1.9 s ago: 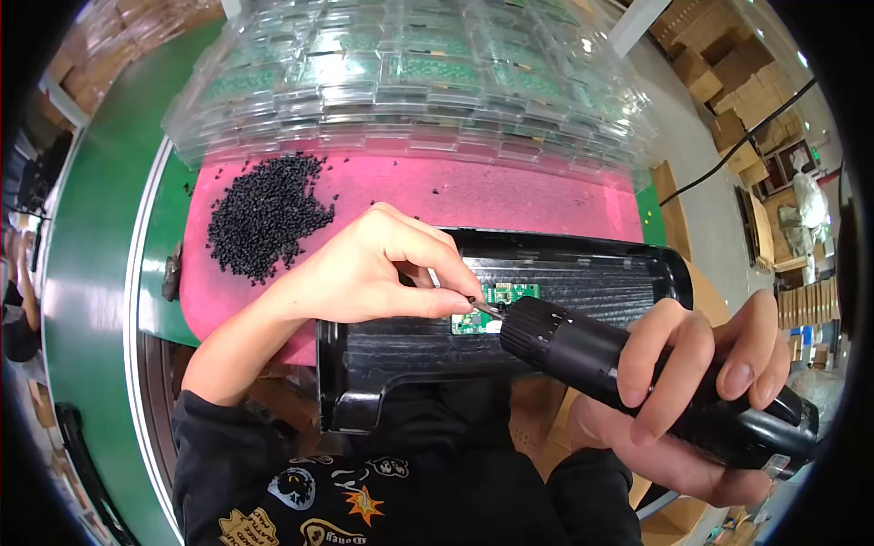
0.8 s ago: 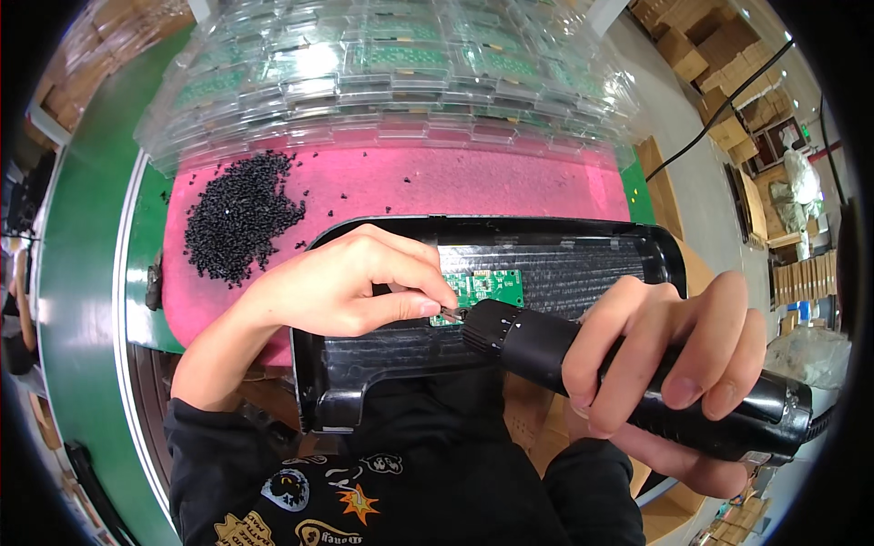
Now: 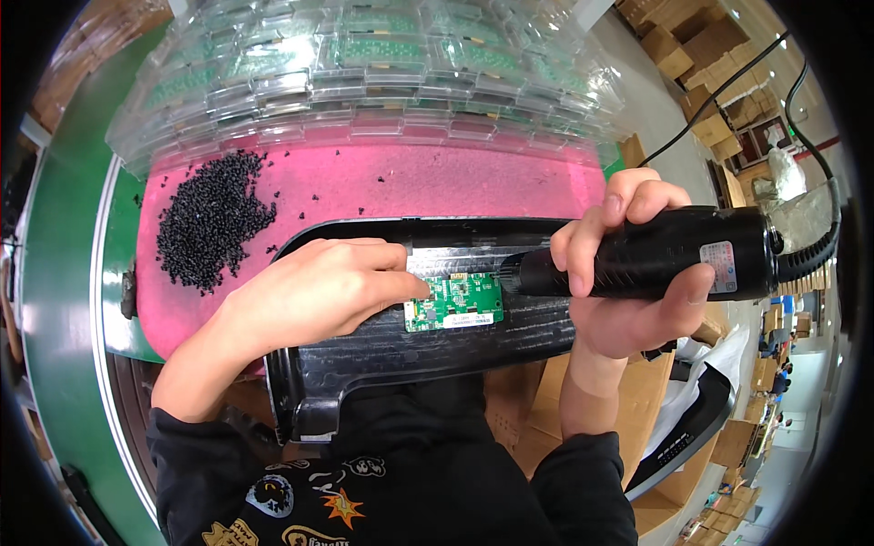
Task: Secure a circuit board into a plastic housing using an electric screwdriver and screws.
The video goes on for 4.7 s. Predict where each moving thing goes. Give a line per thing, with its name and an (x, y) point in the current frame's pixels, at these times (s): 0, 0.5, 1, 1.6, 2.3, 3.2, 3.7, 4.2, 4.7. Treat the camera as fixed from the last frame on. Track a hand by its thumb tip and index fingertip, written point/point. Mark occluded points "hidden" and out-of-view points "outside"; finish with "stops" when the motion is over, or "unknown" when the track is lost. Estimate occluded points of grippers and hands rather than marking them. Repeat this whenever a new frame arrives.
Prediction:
black electric screwdriver: (642, 259) (634, 244) (590, 357) (560, 368) (566, 382) (533, 248) (568, 329) (569, 365) (564, 358)
left hand: (390, 304)/(420, 288) (379, 302)/(423, 288) (412, 293)/(432, 278) (413, 288)/(433, 282) (401, 347)/(398, 344) (399, 249)/(391, 238) (397, 293)/(402, 270) (392, 291)/(408, 278) (404, 315)/(408, 298)
right hand: (726, 279)/(630, 196) (663, 259)/(596, 197) (721, 478)/(698, 349) (683, 507)/(666, 369) (708, 496)/(697, 399) (522, 268)/(468, 182) (710, 489)/(655, 282) (649, 534)/(642, 320) (650, 513)/(616, 328)

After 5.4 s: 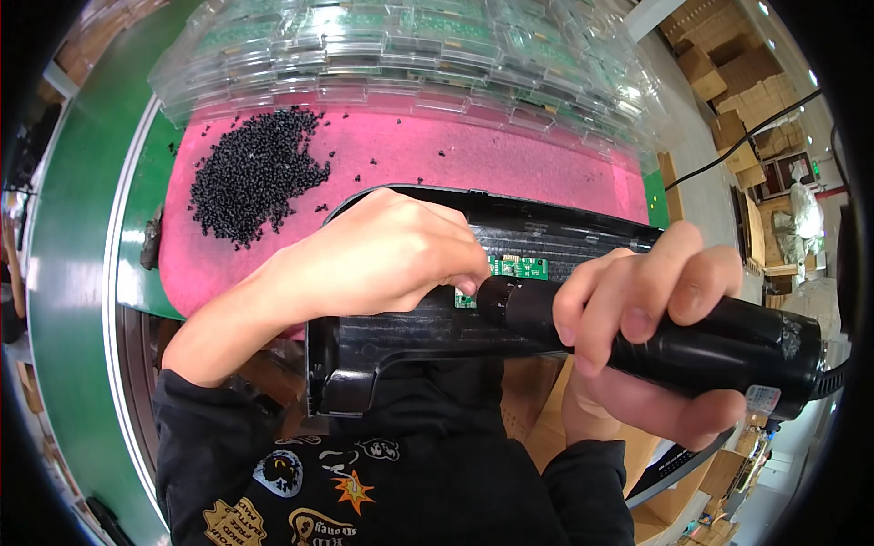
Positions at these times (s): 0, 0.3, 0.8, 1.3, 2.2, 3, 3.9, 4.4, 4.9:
black electric screwdriver: (649, 334) (637, 320) (629, 311) (669, 336) (692, 310) (581, 143) (552, 156) stops
black plastic housing: (485, 289) (485, 289) (485, 289) (485, 289) (485, 289) (505, 300) hidden hidden hidden
green circuit board: (503, 272) (503, 272) (503, 272) (503, 272) (503, 272) (499, 298) hidden hidden hidden
black plastic housing: hidden hidden hidden hidden hidden hidden (661, 450) (664, 452) (710, 393)
white foam wrapping sheet: hidden hidden hidden hidden hidden hidden (708, 400) (713, 399) (763, 405)
left hand: (456, 280)/(459, 271) (468, 246)/(461, 231) (473, 269)/(470, 250) (465, 293)/(470, 271) (448, 298)/(468, 251) (418, 232)/(403, 211) unknown
right hand: (728, 460)/(694, 298) (701, 438)/(637, 284) (658, 413)/(585, 269) (748, 481)/(732, 316) (738, 339)/(676, 255) (637, 122)/(622, 125) (742, 397)/(746, 401) (706, 416)/(690, 413) (736, 342)/(737, 367)

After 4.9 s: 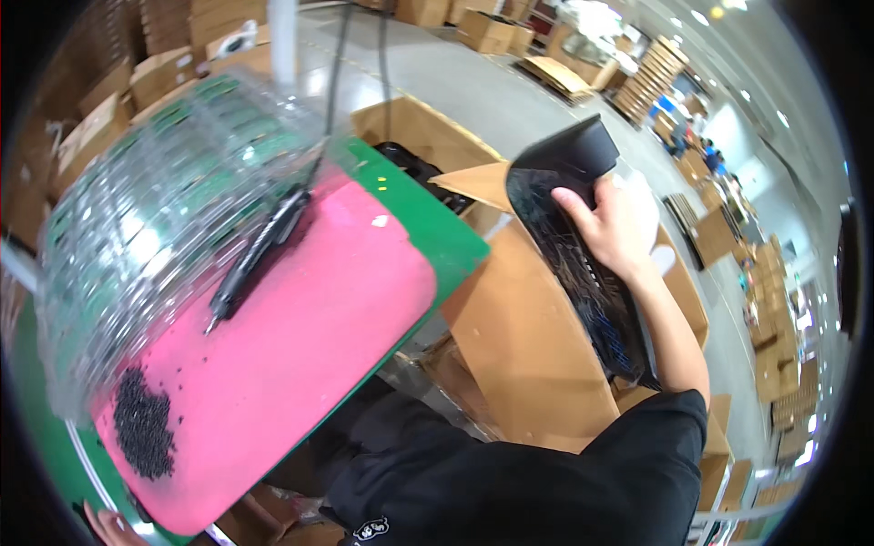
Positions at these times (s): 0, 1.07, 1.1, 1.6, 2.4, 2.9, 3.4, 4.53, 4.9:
black plastic housing: (580, 253) (320, 376) (316, 377) (313, 384) (312, 384) (312, 385) (315, 382) stops
green circuit board: hidden hidden hidden (179, 108) (180, 110) (179, 111) (182, 109) (134, 214) (205, 351)
white foam wrapping sheet: (642, 205) (388, 255) stops
left hand: (102, 514)/(98, 505) (239, 369)/(223, 367) (236, 369)/(220, 367) (235, 372)/(218, 371) (232, 370)/(216, 370) (230, 367)/(215, 371) (233, 368)/(216, 372) (176, 347)/(141, 320) (220, 383)/(179, 331)
right hand: (553, 198)/(587, 206) (188, 165)/(182, 147) (194, 147)/(187, 128) (214, 116)/(196, 111) (209, 126)/(193, 115) (210, 125)/(195, 113) (215, 119)/(195, 112) (133, 188)/(126, 190) (221, 331)/(203, 290)

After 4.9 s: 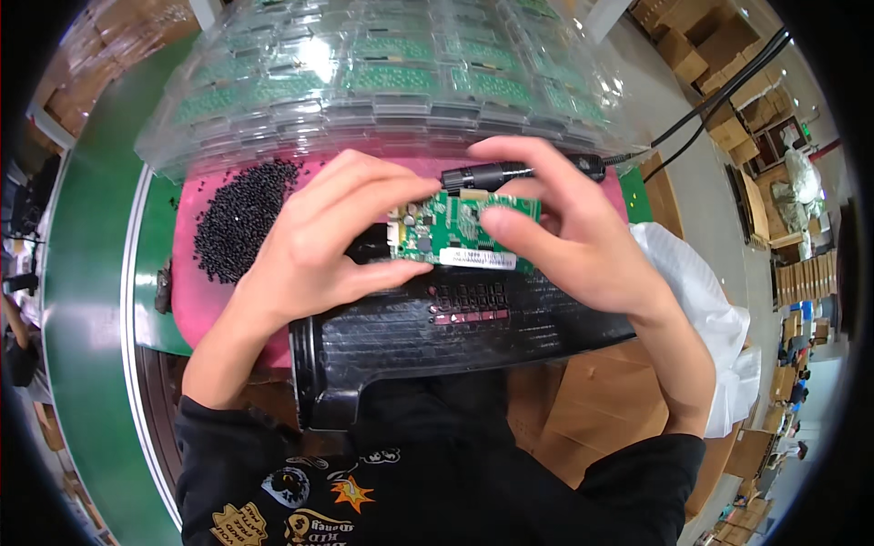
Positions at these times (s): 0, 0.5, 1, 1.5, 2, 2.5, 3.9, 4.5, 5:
black electric screwdriver: (512, 173) (512, 173) (512, 173) (512, 173) (512, 173) (512, 173) (647, 303) (636, 318) (623, 326)
green circuit board: (462, 229) (478, 305) (473, 304) (470, 302) (461, 301) stops
small bunch of black screws: hidden hidden hidden hidden hidden hidden (442, 273) (439, 278) (456, 299)
left hand: (414, 261)/(431, 182) (433, 338)/(455, 273) (425, 339)/(447, 280) (426, 343)/(447, 279) (411, 259)/(409, 219) (308, 216)/(310, 204) (428, 283)/(455, 252) (434, 290)/(433, 247) (427, 311)/(430, 286)
right hand: (489, 224)/(483, 166) (525, 338)/(531, 277) (516, 334)/(518, 281) (514, 329)/(514, 277) (572, 277)/(578, 221) (602, 162)/(619, 141) (771, 413)/(753, 248) (749, 443)/(727, 259) (745, 398)/(701, 246)

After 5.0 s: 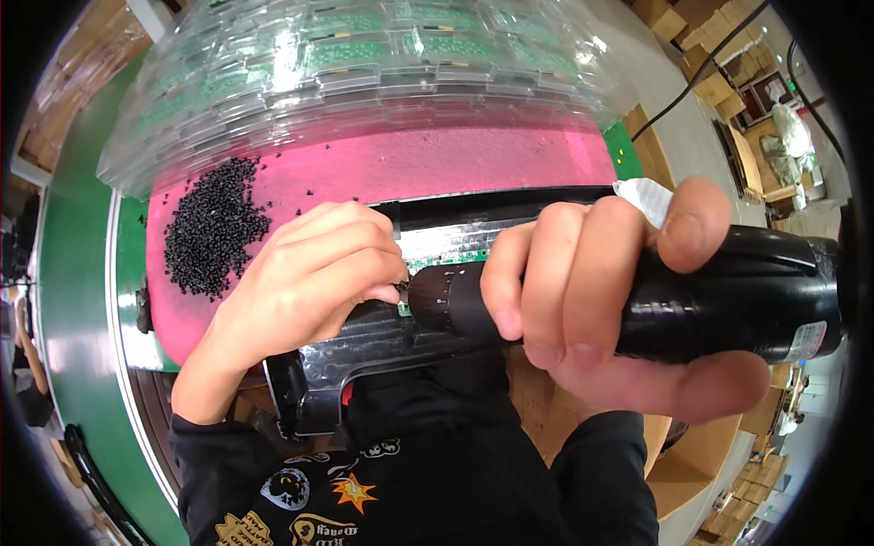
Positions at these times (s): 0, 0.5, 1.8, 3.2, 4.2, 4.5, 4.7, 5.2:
black electric screwdriver: (621, 298) (656, 234) (638, 293) (596, 227) (614, 255) (617, 273) (617, 292) (600, 289)
small bunch of black screws: (403, 289) hidden (411, 287) hidden (369, 277) (375, 280) (377, 296) hidden
left hand: (398, 298)/(396, 271) (397, 294)/(399, 273) (407, 301)/(400, 282) (376, 241)/(369, 228) (400, 286)/(395, 261) (402, 294)/(397, 265) (403, 298)/(403, 274) (397, 262)/(401, 251)
right hand: (775, 394)/(713, 196) (681, 243)/(606, 161) (762, 385)/(710, 240) (469, 252)/(465, 162) (726, 306)/(601, 175) (747, 364)/(645, 204) (735, 410)/(653, 239) (588, 406)/(519, 257)

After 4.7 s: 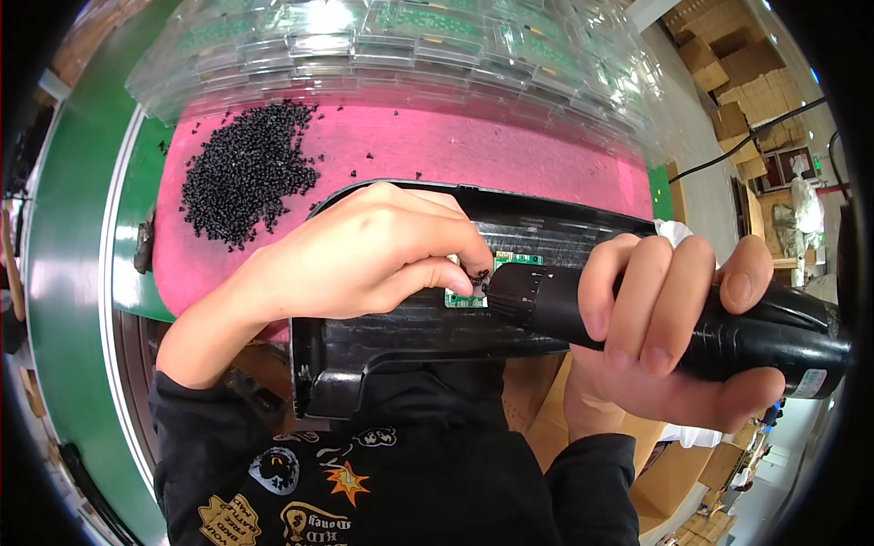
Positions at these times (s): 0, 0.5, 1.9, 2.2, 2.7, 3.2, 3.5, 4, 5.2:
black electric screwdriver: (662, 321) (641, 315) (632, 310) (637, 323) (675, 343) (684, 340) (709, 322) (702, 313) (644, 190)
black plastic housing: (478, 287) (478, 287) (478, 287) (478, 287) (478, 287) (478, 287) (478, 287) (478, 287) (507, 280)
left hand: (459, 287)/(466, 262) (461, 249)/(465, 238) (455, 265)/(457, 252) (448, 279)/(446, 258) (459, 284)/(463, 259) (456, 298)/(471, 270) (434, 305)/(470, 241) (428, 302)/(460, 246) (376, 192)/(369, 174)
right hand: (773, 419)/(747, 284) (693, 408)/(628, 274) (495, 423)/(488, 294) (522, 419)/(510, 286) (742, 462)/(754, 301) (742, 467)/(756, 317) (736, 369)/(710, 274) (704, 354)/(694, 267) (658, 274)/(702, 194)

